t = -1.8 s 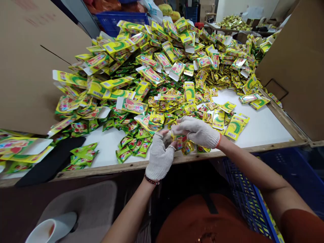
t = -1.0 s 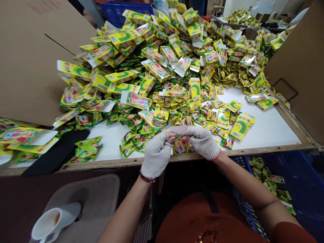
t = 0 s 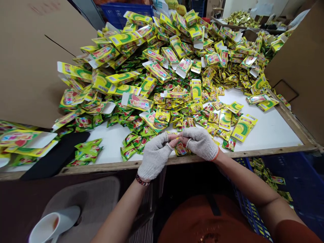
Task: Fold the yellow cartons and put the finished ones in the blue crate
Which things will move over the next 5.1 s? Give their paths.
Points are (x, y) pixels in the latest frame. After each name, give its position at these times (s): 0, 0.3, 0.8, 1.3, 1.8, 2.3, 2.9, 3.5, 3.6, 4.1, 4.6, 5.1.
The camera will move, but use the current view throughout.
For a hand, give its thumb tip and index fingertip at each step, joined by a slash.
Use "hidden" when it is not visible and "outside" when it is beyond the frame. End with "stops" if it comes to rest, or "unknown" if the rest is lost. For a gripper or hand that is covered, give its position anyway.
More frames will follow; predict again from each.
yellow carton: (163, 116) (163, 116) (163, 116) (163, 116) (163, 116) (163, 116) (165, 116) (159, 121) (169, 124) (180, 125) (182, 129) (185, 137)
bunch of yellow sachets: hidden hidden hidden hidden (210, 126) (198, 137) (199, 134) (198, 132) (196, 131) (202, 122) (199, 126) (198, 134)
left hand: (179, 139)/(180, 137) (179, 140)/(180, 140) (178, 150)/(181, 146) (186, 137)/(187, 137) (193, 133)/(191, 129) (197, 132)/(191, 142) (171, 119)/(162, 113) (149, 136)/(154, 118) (156, 139)/(164, 125) (168, 136)/(173, 118) (181, 136)/(183, 121) (184, 142)/(188, 129)
right hand: (179, 138)/(179, 142) (184, 142)/(179, 143) (186, 149)/(179, 147) (276, 123)/(247, 116) (212, 129)/(212, 127) (200, 137)/(204, 140) (196, 137)/(196, 134) (196, 134)/(196, 126) (194, 132)/(193, 123) (200, 123)/(201, 117) (197, 127)/(196, 122) (201, 131)/(197, 134)

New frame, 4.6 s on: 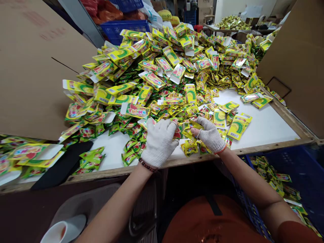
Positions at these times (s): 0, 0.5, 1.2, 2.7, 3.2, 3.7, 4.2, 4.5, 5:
yellow carton: (177, 132) (180, 139) (181, 135) (184, 146) (189, 145) (187, 146) (184, 142) (182, 143) (174, 139)
bunch of yellow sachets: (193, 128) (193, 136) (194, 133) (194, 143) (196, 142) (196, 143) hidden hidden hidden
left hand: (177, 138)/(178, 124) (180, 144)/(183, 131) (180, 142)/(180, 129) (184, 152)/(183, 140) (185, 151)/(186, 137) (185, 152)/(186, 137) (186, 146)/(184, 135) (183, 148)/(182, 141) (172, 137)/(172, 133)
right hand: (190, 129)/(190, 124) (195, 133)/(192, 136) (199, 132)/(195, 127) (194, 141)/(191, 141) (198, 138)/(198, 140) (196, 140)/(196, 140) (195, 141)/(193, 141) (188, 143)/(185, 148) (183, 135)/(183, 129)

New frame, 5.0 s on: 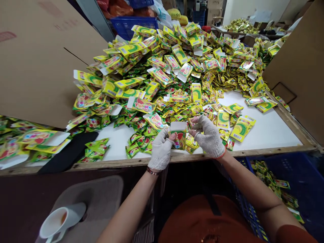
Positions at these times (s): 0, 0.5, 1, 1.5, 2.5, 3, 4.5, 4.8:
yellow carton: (178, 136) (180, 141) (181, 143) (183, 144) outside hidden hidden hidden
bunch of yellow sachets: hidden hidden hidden hidden (192, 144) (191, 144) (196, 141) (195, 137)
left hand: (177, 134)/(176, 130) (179, 141)/(172, 133) (176, 138)/(175, 137) (179, 140)/(177, 137) (177, 138)/(176, 135) (174, 139)/(176, 137) (191, 127)/(187, 132) (196, 132)/(194, 131)
right hand: (188, 132)/(188, 126) (186, 137)/(184, 139) (183, 137)/(183, 141) (184, 136)/(184, 141) (282, 133)/(262, 127) (193, 141)/(195, 138) (196, 139)/(197, 138) (196, 133)/(197, 135)

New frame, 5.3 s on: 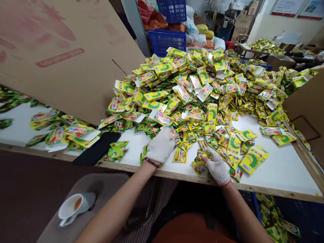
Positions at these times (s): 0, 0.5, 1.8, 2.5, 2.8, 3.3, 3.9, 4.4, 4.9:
yellow carton: (173, 134) (173, 131) (202, 158) (206, 156) (207, 158) (207, 161) (206, 164) (216, 164) hidden
yellow carton: (161, 118) (162, 119) (163, 124) stops
bunch of yellow sachets: (202, 159) (199, 163) (211, 155) hidden hidden hidden hidden hidden hidden
left hand: (178, 137)/(173, 135) (176, 133)/(169, 126) (195, 161)/(204, 146) (203, 158)/(205, 144) (204, 159)/(200, 148) (206, 157)/(203, 150) (204, 154)/(203, 159) (199, 155)/(202, 149) (197, 152)/(197, 150)
right hand: (201, 156)/(201, 153) (198, 162)/(198, 157) (210, 155)/(207, 155) (210, 157)/(210, 162) (215, 155)/(213, 153) (211, 156)/(209, 152) (209, 156)/(206, 159) (229, 156)/(222, 155) (208, 146)/(209, 150)

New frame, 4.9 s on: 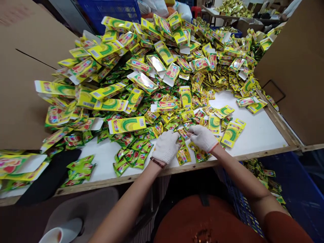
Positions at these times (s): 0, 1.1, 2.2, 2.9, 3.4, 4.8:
yellow carton: (128, 125) (128, 125) (128, 125) (127, 124) (153, 137) (177, 144)
bunch of yellow sachets: (184, 135) (183, 150) (181, 148) (182, 150) (183, 148) (184, 143)
left hand: (178, 143)/(178, 141) (181, 147)/(182, 150) (177, 144)/(173, 146) (146, 131)/(147, 120) (143, 134)/(153, 123) (172, 148)/(174, 140)
right hand: (187, 135)/(189, 137) (182, 147)/(180, 145) (182, 146)/(179, 146) (182, 147)/(180, 146) (182, 145)/(180, 141) (182, 140)/(180, 141)

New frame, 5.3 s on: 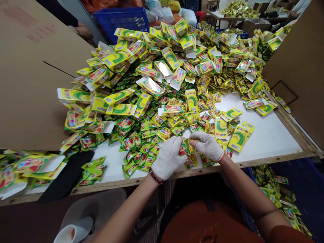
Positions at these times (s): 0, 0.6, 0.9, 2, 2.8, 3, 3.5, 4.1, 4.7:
left hand: (181, 152)/(183, 145) (181, 149)/(183, 140) (182, 151)/(186, 141) (184, 152)/(188, 139) (180, 152)/(182, 140) (181, 153)/(183, 140) (184, 153)/(185, 141) stops
right hand: (191, 142)/(189, 143) (192, 141)/(189, 140) (191, 143)/(188, 143) (193, 148)/(192, 137) (188, 148)/(187, 144) (189, 149)/(186, 144) (192, 152)/(186, 148) (193, 150)/(191, 154) (187, 158)/(184, 160)

